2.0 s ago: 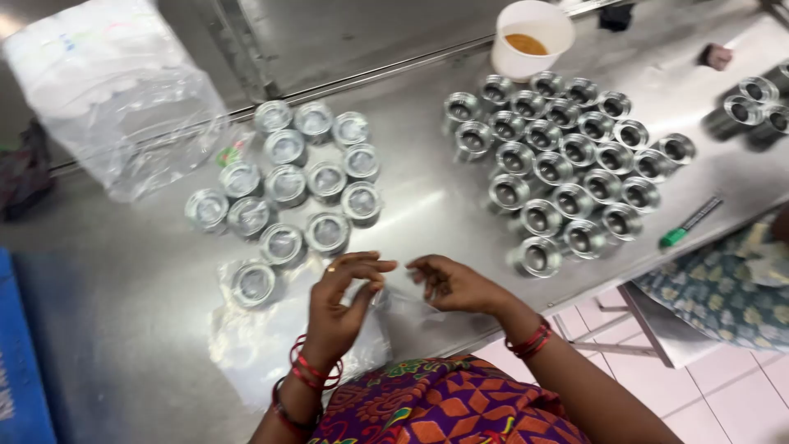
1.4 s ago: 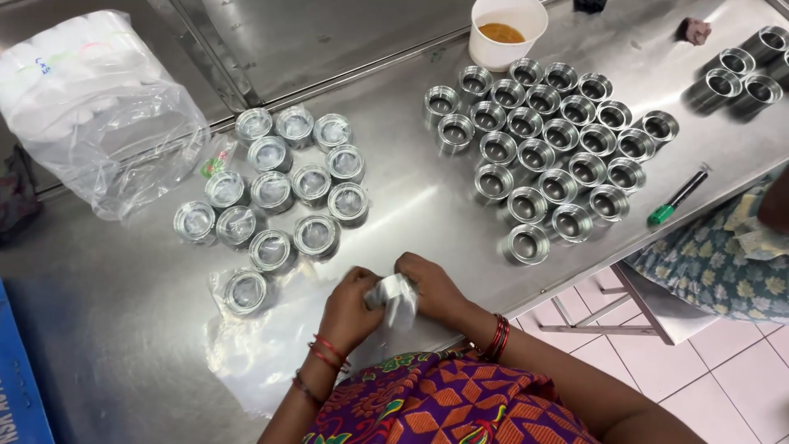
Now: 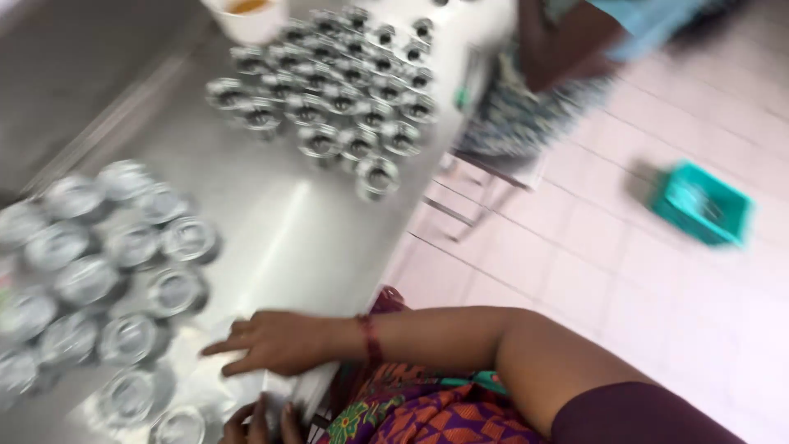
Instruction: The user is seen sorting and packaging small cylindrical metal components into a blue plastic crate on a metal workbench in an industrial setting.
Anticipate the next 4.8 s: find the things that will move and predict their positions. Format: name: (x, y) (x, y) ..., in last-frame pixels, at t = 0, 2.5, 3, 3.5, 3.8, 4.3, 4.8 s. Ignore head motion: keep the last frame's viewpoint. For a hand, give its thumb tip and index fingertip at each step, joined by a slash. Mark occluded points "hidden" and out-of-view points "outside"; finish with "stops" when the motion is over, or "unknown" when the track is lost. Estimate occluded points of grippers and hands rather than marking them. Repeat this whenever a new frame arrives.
right hand: (264, 366)/(228, 376) outside unknown

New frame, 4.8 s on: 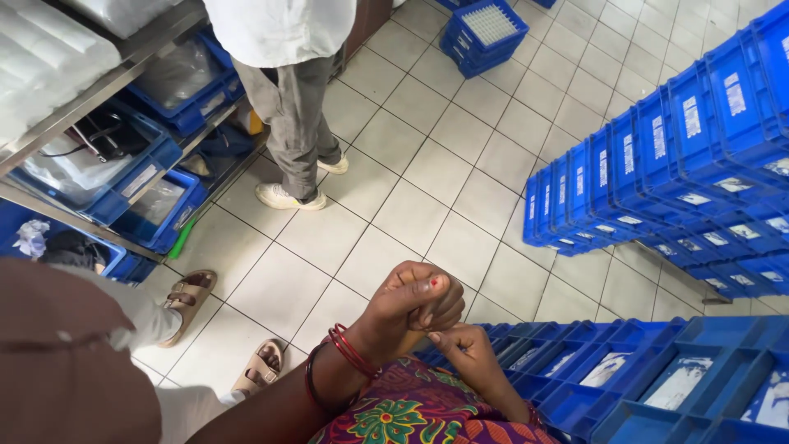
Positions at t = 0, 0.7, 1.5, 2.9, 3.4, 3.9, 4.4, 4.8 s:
left hand: (440, 278)/(416, 318) (456, 288)/(424, 325) (465, 284)/(432, 321) outside outside outside outside outside
right hand: (434, 335)/(454, 354) (436, 333)/(434, 343) (439, 330)/(441, 342) outside outside outside outside outside

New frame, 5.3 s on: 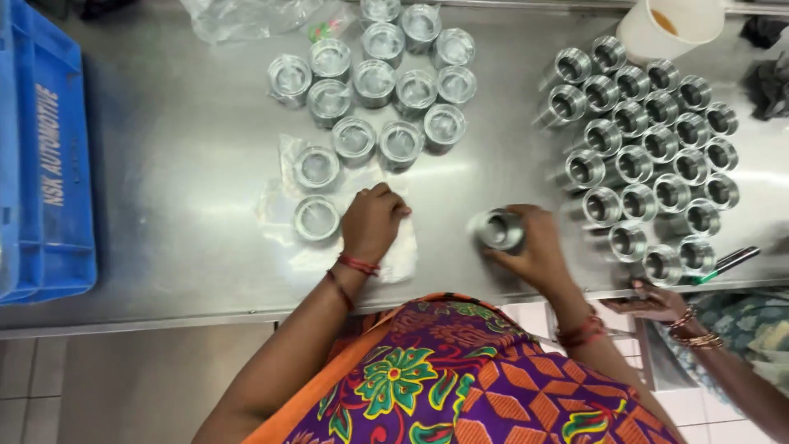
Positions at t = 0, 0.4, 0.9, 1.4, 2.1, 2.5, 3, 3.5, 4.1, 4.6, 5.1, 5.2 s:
steel cylinder: (498, 231) (451, 232) (450, 221) (450, 210) (416, 162) stops
steel cylinder: (584, 168) (584, 168) (584, 168) (584, 168) (584, 168) (560, 190) (476, 235) (471, 228) (465, 220) (538, 180) (461, 149) (458, 153)
small clear plastic bag: hidden (417, 239) (466, 234) (457, 214) hidden hidden hidden hidden hidden hidden hidden hidden
small clear plastic bag: hidden hidden hidden hidden hidden hidden (431, 236) (483, 227) (462, 235) hidden hidden hidden
left hand: (408, 217)/(402, 218) (425, 229)/(423, 224) (451, 205)/(449, 202) (440, 213)/(439, 201) (426, 220)/(420, 220) (435, 236)/(432, 223) (428, 225)/(426, 220) (464, 207)/(462, 203) (456, 227)/(460, 214) (440, 232)/(441, 221) (431, 242)/(431, 229) (433, 241)/(430, 229)
right hand: (490, 258)/(509, 214) (469, 229)/(462, 210) (433, 239)/(434, 201) (465, 233)/(456, 204) (553, 188)/(563, 143) (548, 216)/(563, 166) (484, 249)/(478, 231) (446, 264)/(431, 199) (483, 245)/(473, 216) (526, 202)/(540, 182) (438, 185)/(466, 114) (455, 168)/(475, 105)

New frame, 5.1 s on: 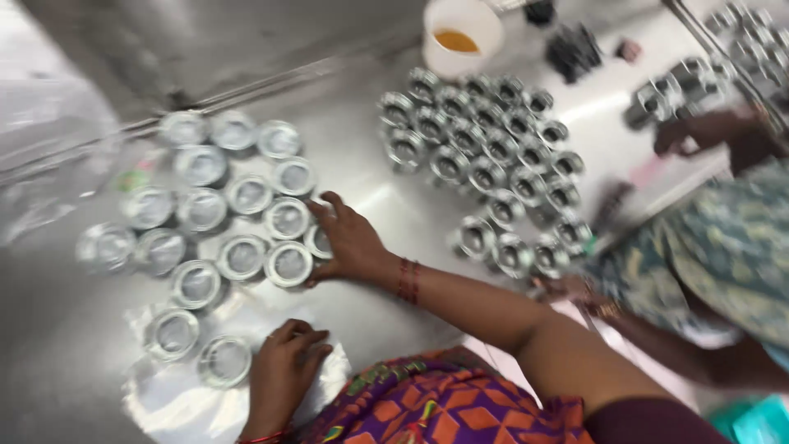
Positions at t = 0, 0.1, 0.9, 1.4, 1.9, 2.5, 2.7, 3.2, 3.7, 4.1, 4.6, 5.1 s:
steel cylinder: (404, 148) (404, 148) (368, 262) (347, 315) hidden hidden hidden (325, 340) (349, 333) (318, 262) stops
steel cylinder: (396, 110) (396, 110) (396, 110) (396, 110) (396, 110) (396, 110) (396, 110) (396, 110) (396, 110) (387, 190) (374, 305) (375, 283)
small clear plastic bag: hidden hidden hidden (327, 356) (347, 348) (348, 308) (359, 303) (363, 305) (381, 294) hidden hidden hidden
small clear plastic bag: hidden hidden hidden hidden hidden hidden hidden hidden hidden hidden (331, 348) (363, 327)
left hand: (328, 351)/(324, 336) (328, 351)/(322, 337) (325, 332)/(322, 330) (323, 341)/(319, 340) (320, 324)/(324, 319) (319, 291)/(325, 284) (325, 284)/(328, 277) (344, 306)/(340, 291) (366, 308)/(359, 295) (317, 334)/(311, 335) (330, 334)/(324, 330) (335, 327)/(330, 320)
right hand: (312, 289)/(308, 209) (324, 261)/(316, 193) (382, 269)/(352, 238) (366, 344)/(339, 300) (335, 347)/(325, 279) (341, 348)/(341, 288) (339, 340)/(340, 275) (366, 297)/(368, 284) (382, 302)/(384, 290) (400, 238)/(377, 192) (384, 328)/(362, 286) (350, 340)/(336, 311)

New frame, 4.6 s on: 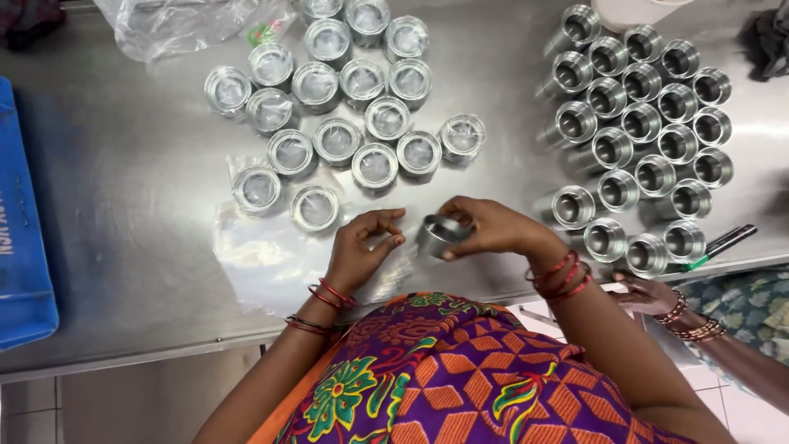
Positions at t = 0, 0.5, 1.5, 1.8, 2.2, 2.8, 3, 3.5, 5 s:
steel cylinder: (443, 234) (454, 214) (487, 158) (484, 144) stops
steel cylinder: (572, 206) (572, 206) (572, 206) (565, 207) (468, 239) (448, 229) (437, 228) (500, 192) (499, 138)
steel cylinder: (604, 239) (604, 239) (604, 239) (604, 239) (604, 239) (604, 239) (604, 239) (604, 239) (446, 233)
small clear plastic bag: (397, 253) (445, 239) hidden hidden hidden hidden hidden hidden hidden
small clear plastic bag: hidden hidden hidden hidden (425, 240) (448, 239) (436, 234) hidden hidden
left hand: (401, 240)/(396, 235) (418, 229)/(416, 220) (398, 245)/(393, 232) (396, 236)/(395, 231) (425, 246)/(425, 239) (435, 247)/(432, 227) (419, 236)/(428, 214) (398, 243)/(399, 232) (434, 240)/(430, 220)
right hand: (451, 255)/(443, 209) (415, 255)/(411, 223) (480, 200)/(477, 167) (547, 224)/(557, 166) (472, 252)/(473, 204) (430, 233)/(443, 215) (438, 241)/(446, 217) (490, 218)/(491, 193) (435, 235)/(441, 223)

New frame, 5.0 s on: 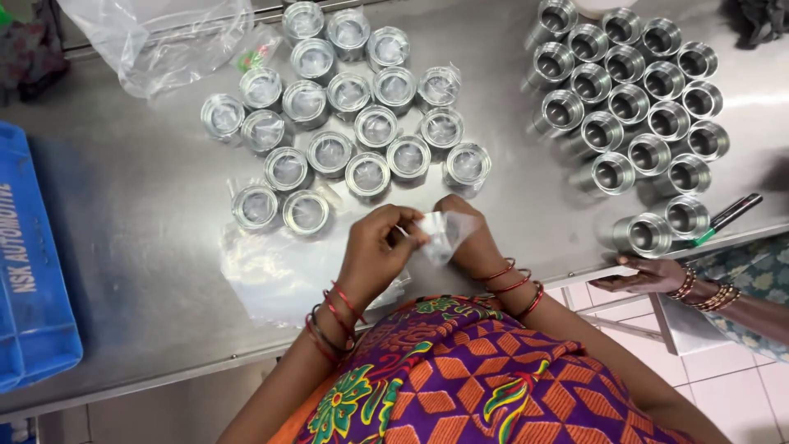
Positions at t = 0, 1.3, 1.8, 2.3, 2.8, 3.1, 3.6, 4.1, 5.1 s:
steel cylinder: (436, 229) (494, 148) stops
steel cylinder: (611, 173) (612, 168) (466, 240) (449, 232) (434, 225) (477, 217) (461, 178) stops
steel cylinder: (562, 110) (562, 110) (562, 110) (562, 110) (562, 110) (562, 110) (562, 107) (489, 227) (436, 229)
small clear plastic bag: hidden hidden (424, 251) (433, 254) (433, 231) hidden hidden hidden hidden
small clear plastic bag: hidden hidden hidden hidden hidden hidden hidden (419, 250) (441, 256)
left hand: (426, 238)/(420, 219) (404, 246)/(400, 244) (423, 246)/(419, 239) (421, 234)/(419, 228) (423, 236)/(421, 220) (390, 241)/(390, 227) (396, 256)/(392, 252) (408, 242)/(406, 235) (431, 247)/(429, 217)
right hand: (431, 234)/(436, 222) (577, 188)/(626, 148) (450, 246)/(465, 197) (418, 258)/(414, 226) (437, 249)/(438, 224) (470, 246)/(493, 194) (543, 152)/(542, 105) (491, 249)/(485, 205) (436, 239)/(446, 219)

